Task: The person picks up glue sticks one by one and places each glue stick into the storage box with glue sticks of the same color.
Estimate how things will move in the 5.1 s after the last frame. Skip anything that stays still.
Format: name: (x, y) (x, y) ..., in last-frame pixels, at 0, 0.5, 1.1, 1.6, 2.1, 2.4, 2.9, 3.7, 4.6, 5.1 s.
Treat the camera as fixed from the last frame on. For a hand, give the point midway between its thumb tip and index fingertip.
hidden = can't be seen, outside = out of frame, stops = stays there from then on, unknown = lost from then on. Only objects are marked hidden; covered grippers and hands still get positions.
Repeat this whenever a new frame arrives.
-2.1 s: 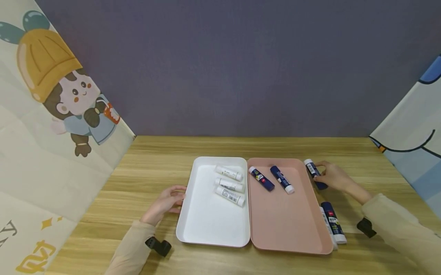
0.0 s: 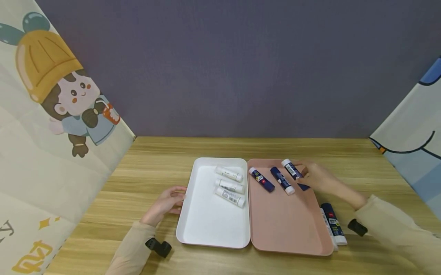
dark blue glue stick: (296, 175) (286, 181) (279, 192) (276, 198) (273, 202) (272, 202) (272, 203) (274, 202) (266, 216) (266, 216)
right hand: (297, 172) (288, 178) (280, 190) (276, 198) (273, 201) (272, 201) (272, 202) (275, 202) (289, 190) (300, 190)

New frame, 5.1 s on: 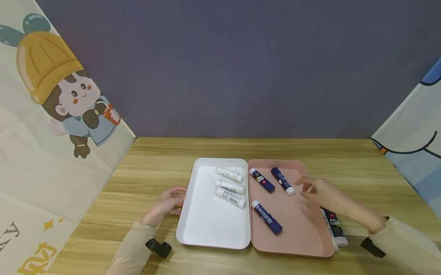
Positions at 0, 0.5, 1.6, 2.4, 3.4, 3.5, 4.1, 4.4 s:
dark blue glue stick: (334, 225) (334, 225) (334, 225) (336, 225) (336, 223) (336, 223) (338, 217) (337, 211)
right hand: (301, 191) (315, 194) (337, 211) (335, 213) (333, 211) (334, 210) (335, 205) (334, 198)

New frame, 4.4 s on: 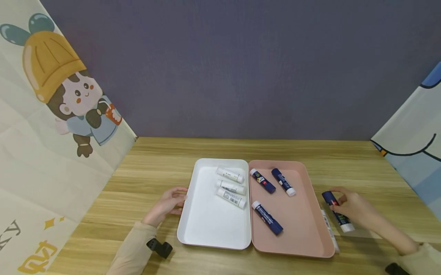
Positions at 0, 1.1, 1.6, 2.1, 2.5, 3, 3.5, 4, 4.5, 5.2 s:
dark blue glue stick: (338, 212) (314, 198) (302, 196) (294, 198) (290, 202) (287, 206) (284, 207) (283, 208) (277, 214) (277, 214)
right hand: (334, 199) (309, 187) (297, 187) (285, 189) (282, 192) (279, 199) (277, 202) (276, 203) (277, 199) (289, 189)

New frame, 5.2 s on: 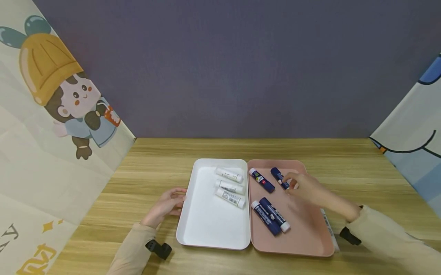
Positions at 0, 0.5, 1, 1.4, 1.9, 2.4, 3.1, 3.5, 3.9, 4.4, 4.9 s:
right hand: (287, 188) (301, 189) (314, 194) (326, 200) (331, 210) (329, 215) (327, 217) (328, 217) (328, 216) (328, 214) (329, 209)

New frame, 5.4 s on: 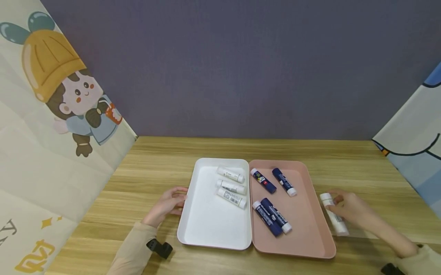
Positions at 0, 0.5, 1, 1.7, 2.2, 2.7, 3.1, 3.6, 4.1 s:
white glue stick: (334, 215) (324, 204) (302, 196) (276, 192) (262, 189) (248, 192) (237, 196) (233, 202) (229, 213)
right hand: (331, 201) (319, 190) (296, 184) (269, 181) (254, 179) (239, 182) (229, 188) (223, 195) (220, 207)

